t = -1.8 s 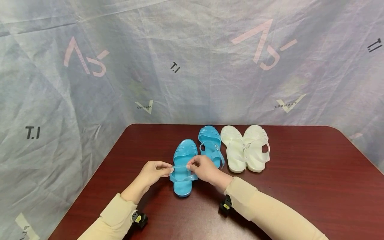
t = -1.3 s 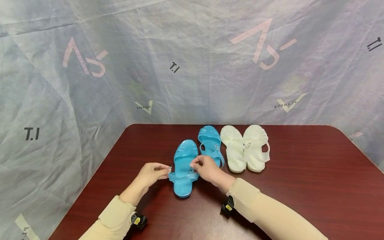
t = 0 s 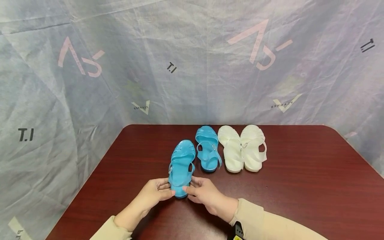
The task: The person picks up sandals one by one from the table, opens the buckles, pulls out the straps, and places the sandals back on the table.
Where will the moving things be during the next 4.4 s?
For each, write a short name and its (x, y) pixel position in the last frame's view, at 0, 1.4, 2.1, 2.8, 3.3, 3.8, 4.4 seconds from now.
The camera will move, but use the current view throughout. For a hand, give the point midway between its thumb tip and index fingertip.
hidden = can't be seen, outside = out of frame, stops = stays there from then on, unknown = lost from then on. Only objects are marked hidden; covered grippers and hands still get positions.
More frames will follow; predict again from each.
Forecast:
blue sandal: (182, 168) (180, 166) (180, 166) (179, 165) (180, 163) stops
left hand: (174, 186) (172, 184) (171, 181) (171, 179) (171, 177) (171, 175) (172, 174)

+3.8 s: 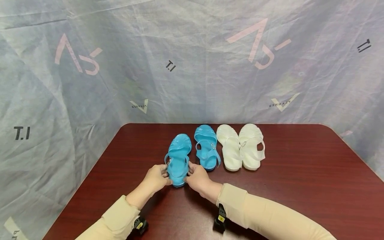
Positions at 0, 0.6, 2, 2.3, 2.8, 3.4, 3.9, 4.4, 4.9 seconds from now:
blue sandal: (179, 160) (178, 159) (180, 155) (179, 154) (180, 153) (180, 151) (180, 150) stops
left hand: (170, 174) (171, 173) (171, 167) (171, 167) (172, 166) (172, 163) (172, 161) stops
right hand: (187, 171) (186, 169) (189, 165) (189, 164) (189, 163) (189, 161) (189, 159) stops

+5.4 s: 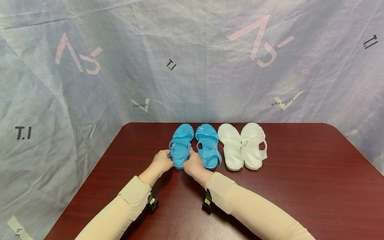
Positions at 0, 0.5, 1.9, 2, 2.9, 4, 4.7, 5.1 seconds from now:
left hand: (173, 158) (173, 157) (171, 145) (172, 144) (180, 137) (195, 139) (202, 142) (202, 145)
right hand: (189, 156) (189, 155) (186, 155) (187, 155) (186, 147) (202, 139) (211, 141) (213, 146)

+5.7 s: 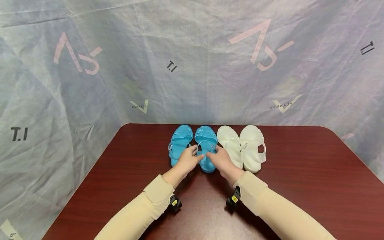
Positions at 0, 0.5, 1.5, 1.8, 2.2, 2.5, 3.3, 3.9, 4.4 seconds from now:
left hand: (200, 150) (202, 151) (201, 155) (201, 155) (201, 156) (201, 157) (201, 159) stops
right hand: (212, 150) (212, 151) (212, 154) (211, 155) (211, 155) (211, 155) (211, 158) stops

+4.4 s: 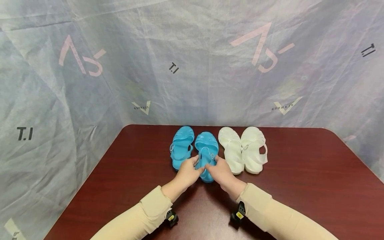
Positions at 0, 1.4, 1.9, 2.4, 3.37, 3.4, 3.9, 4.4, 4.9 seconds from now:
blue sandal: (207, 157) (207, 159) (207, 161) (207, 162) (207, 164) stops
left hand: (202, 161) (202, 163) (202, 165) (203, 166) (203, 171) (203, 171) (204, 172) (203, 170) (209, 164)
right hand: (213, 160) (213, 162) (213, 164) (213, 166) (214, 168) (214, 168) (214, 170) (215, 169) (220, 172)

